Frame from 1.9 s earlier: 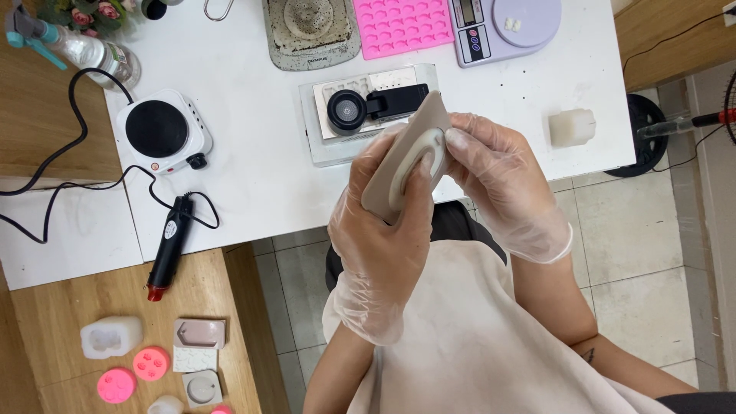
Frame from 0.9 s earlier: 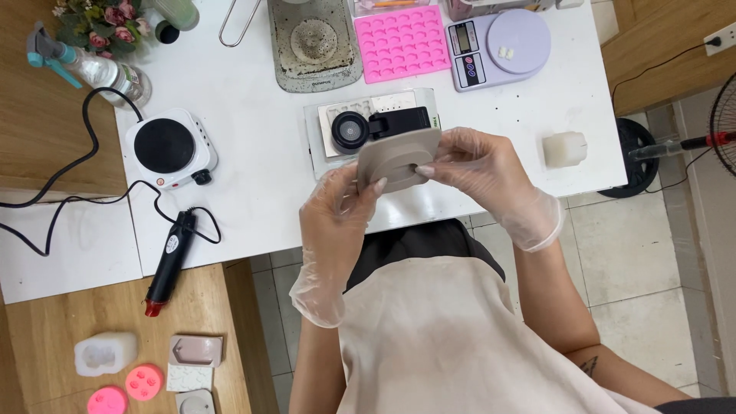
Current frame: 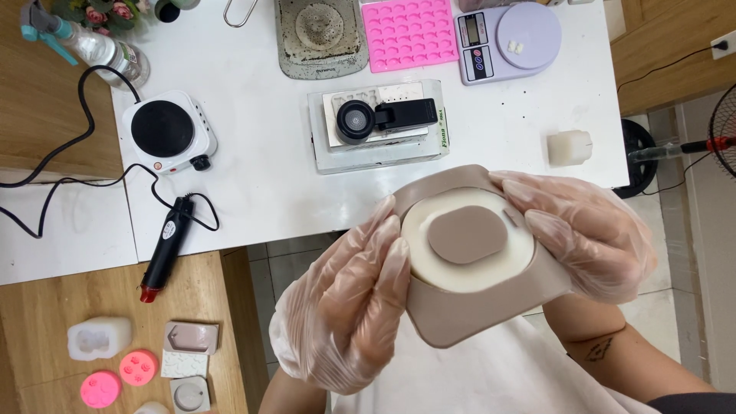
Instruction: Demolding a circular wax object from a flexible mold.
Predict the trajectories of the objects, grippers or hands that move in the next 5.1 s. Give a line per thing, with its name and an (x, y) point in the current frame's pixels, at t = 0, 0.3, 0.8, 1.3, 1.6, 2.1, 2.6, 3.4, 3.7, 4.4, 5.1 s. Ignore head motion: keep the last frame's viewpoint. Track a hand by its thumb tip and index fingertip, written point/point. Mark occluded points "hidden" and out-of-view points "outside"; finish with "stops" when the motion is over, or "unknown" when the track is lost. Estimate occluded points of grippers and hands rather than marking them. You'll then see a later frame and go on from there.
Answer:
taupe square silicone mold: (474, 253) (484, 258) (492, 255) (433, 211) (459, 229) (467, 230) (462, 228) (471, 233) (479, 233) (461, 199) (457, 206)
white oval wax ring: (468, 240) (479, 246) (480, 243) (430, 202) (459, 217) (468, 218) (453, 216) (483, 233) (490, 233) (464, 195) (459, 201)
left hand: (409, 258)/(409, 236) (406, 263)/(407, 247) (405, 254)/(413, 225) (423, 232)/(395, 190) (421, 246)/(441, 228) (423, 244)/(412, 228) (452, 246)/(445, 224) (510, 300)/(500, 295) (521, 307)/(511, 306) (412, 216)/(461, 249) (445, 231)/(451, 231)
right hand: (512, 233)/(525, 224) (531, 234)/(529, 203) (532, 244)/(543, 227) (456, 223)/(461, 194) (544, 250)/(538, 221) (501, 258)/(529, 242) (464, 241)/(499, 190) (553, 277)/(547, 248) (536, 282)/(547, 253) (487, 246)/(523, 235) (534, 188)/(543, 206)

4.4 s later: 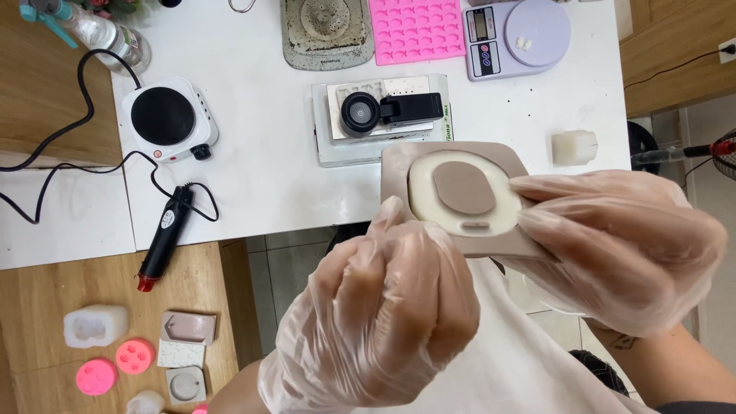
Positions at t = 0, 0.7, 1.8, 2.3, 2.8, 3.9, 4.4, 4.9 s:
taupe square silicone mold: (460, 198) (455, 204) (464, 215) (461, 216) (465, 206) (396, 155) (388, 140) (414, 166)
white oval wax ring: (463, 193) (458, 200) (473, 211) (470, 211) (471, 202) (400, 158) (388, 143) (416, 167)
left hand: (410, 213)/(457, 248) (442, 229)/(449, 230) (462, 226)/(457, 251) (479, 229)/(449, 256) (420, 214)/(452, 231) (369, 156)/(372, 126) (390, 154)/(383, 143) (383, 146)/(401, 141)
right hand: (484, 246)/(521, 235) (534, 189)/(543, 207) (535, 222)/(540, 240) (527, 231)/(536, 238) (507, 240)/(529, 231) (432, 143)/(416, 143) (409, 159)/(407, 147) (459, 121)/(437, 148)

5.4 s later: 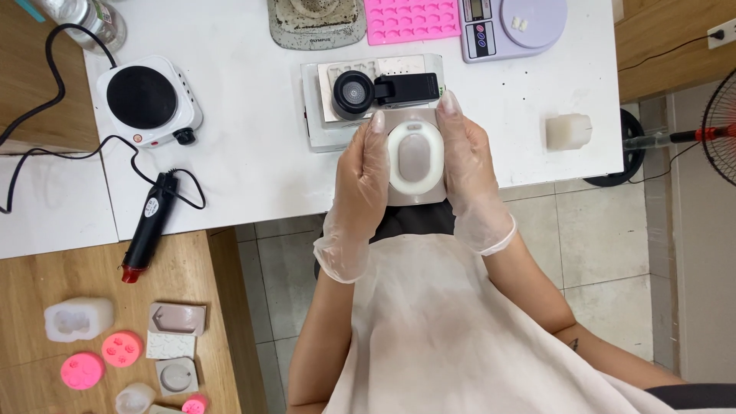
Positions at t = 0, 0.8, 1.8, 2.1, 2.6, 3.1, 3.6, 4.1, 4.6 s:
taupe square silicone mold: (414, 156) (414, 156) (421, 158) (417, 157) (415, 155) (390, 138) (388, 128) stops
white oval wax ring: (415, 158) (414, 156) (423, 155) (417, 155) (415, 150) (384, 140) (390, 129) stops
left hand: (381, 122)/(404, 126) (378, 118)/(408, 135) (378, 124)/(411, 136) (372, 124)/(400, 149) (366, 124)/(399, 140) (341, 132)/(357, 125) (348, 127)/(363, 117) stops
right hand: (452, 103)/(422, 130) (450, 108)/(424, 128) (452, 99)/(424, 123) (445, 92)/(412, 121) (440, 103)/(418, 117) (455, 97)/(404, 134) (440, 115)/(402, 123) (444, 117)/(405, 119) (435, 115)/(400, 128)

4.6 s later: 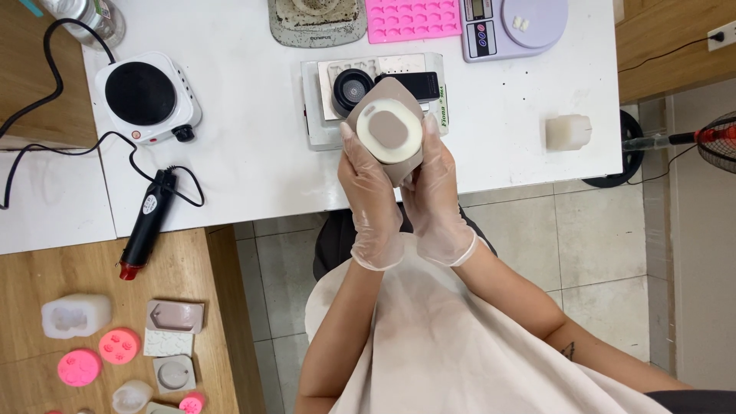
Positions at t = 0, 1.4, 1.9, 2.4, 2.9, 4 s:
taupe square silicone mold: (390, 131) (405, 154) (413, 151) stops
white oval wax ring: (389, 130) (409, 155) (417, 151) (421, 151) (420, 156) (420, 159)
left hand: (346, 126)/(366, 119) (367, 125)/(395, 130) (377, 117)/(406, 126) (417, 140)/(417, 143) (441, 162)/(415, 148) (453, 160)/(418, 144)
right hand: (436, 116)/(400, 129) (450, 115)/(420, 138) (456, 100)/(416, 123) (458, 97)/(425, 117) (458, 106)/(428, 135) (456, 107)/(436, 144)

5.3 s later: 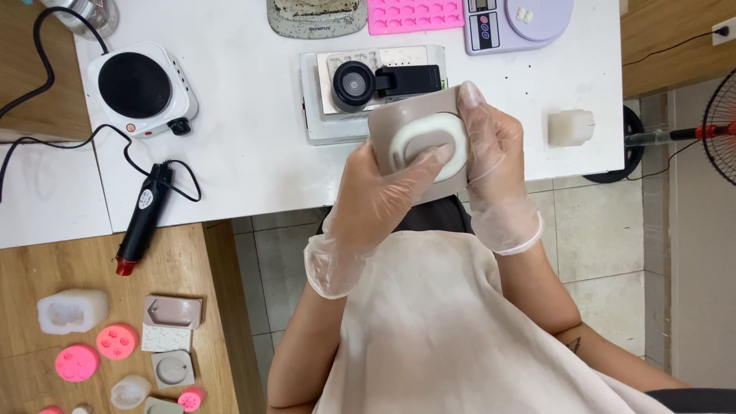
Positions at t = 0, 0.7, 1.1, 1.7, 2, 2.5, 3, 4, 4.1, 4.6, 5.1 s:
taupe square silicone mold: (422, 145) (433, 147) (434, 153) (426, 157) (385, 124) (396, 131) (404, 140) (393, 129) (390, 116) (397, 9) outside
white oval wax ring: (429, 147) (440, 152) (431, 154) (413, 153) (394, 134) (405, 141) (411, 150) (379, 129) (376, 116) outside outside
left hand: (458, 156)/(427, 138) (424, 125)/(423, 135) (399, 119)/(410, 129) (380, 118)/(404, 102) (355, 99)/(372, 117) (388, 115)/(390, 109) (393, 116)/(401, 122) (336, 79)/(361, 70) (325, 56)/(357, 56) outside outside
right hand: (472, 94)/(446, 139) (500, 94)/(466, 143) (486, 115)/(477, 164) (462, 121)/(429, 140) (437, 146)/(444, 125) (460, 105)/(434, 112) (470, 110)/(439, 133) (441, 148)/(432, 126) (437, 135)/(430, 114) (455, 19)/outside outside

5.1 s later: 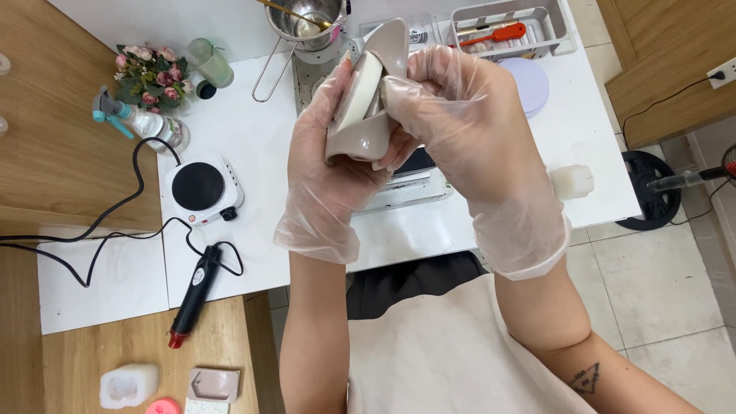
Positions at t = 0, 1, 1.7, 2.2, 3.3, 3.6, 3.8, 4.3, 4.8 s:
taupe square silicone mold: (368, 94) (395, 126) (399, 125) (405, 120) (420, 112) (418, 110) (409, 109) (394, 112) (396, 124)
white oval wax ring: (358, 92) (396, 143) (406, 138) (410, 132) (422, 128) (422, 125) (415, 122) (398, 120) (398, 131)
left hand: (334, 65)/(378, 76) (356, 101)/(383, 108) (369, 104)/(392, 100) (385, 114)/(399, 90) (430, 135)/(410, 83) (431, 133)/(408, 81) (425, 128)/(397, 83) (386, 137)/(376, 110) (385, 142)/(373, 110)
right hand: (395, 97)/(393, 93) (442, 162)/(432, 100) (440, 143)/(439, 97) (441, 128)/(443, 74) (447, 117)/(453, 74) (451, 119)/(452, 71) (459, 119)/(445, 67) (451, 130)/(448, 85) (446, 139)/(449, 95)

